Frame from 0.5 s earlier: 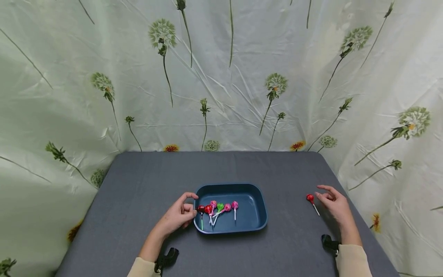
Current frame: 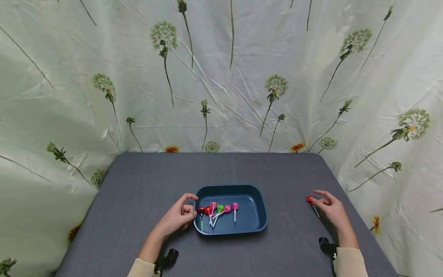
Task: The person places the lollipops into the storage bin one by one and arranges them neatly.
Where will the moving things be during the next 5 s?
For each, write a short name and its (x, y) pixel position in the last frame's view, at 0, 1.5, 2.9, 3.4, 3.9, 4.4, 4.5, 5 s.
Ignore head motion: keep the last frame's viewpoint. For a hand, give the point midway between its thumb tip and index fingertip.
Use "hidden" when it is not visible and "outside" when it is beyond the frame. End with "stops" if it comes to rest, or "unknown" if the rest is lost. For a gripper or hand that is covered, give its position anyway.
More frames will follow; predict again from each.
red lollipop with white stick: (311, 202) (310, 203) (277, 189) (264, 188) (249, 193) (244, 198) (242, 199) (241, 204)
right hand: (313, 197) (307, 200) (274, 187) (261, 186) (247, 192) (241, 197) (240, 199) (237, 203)

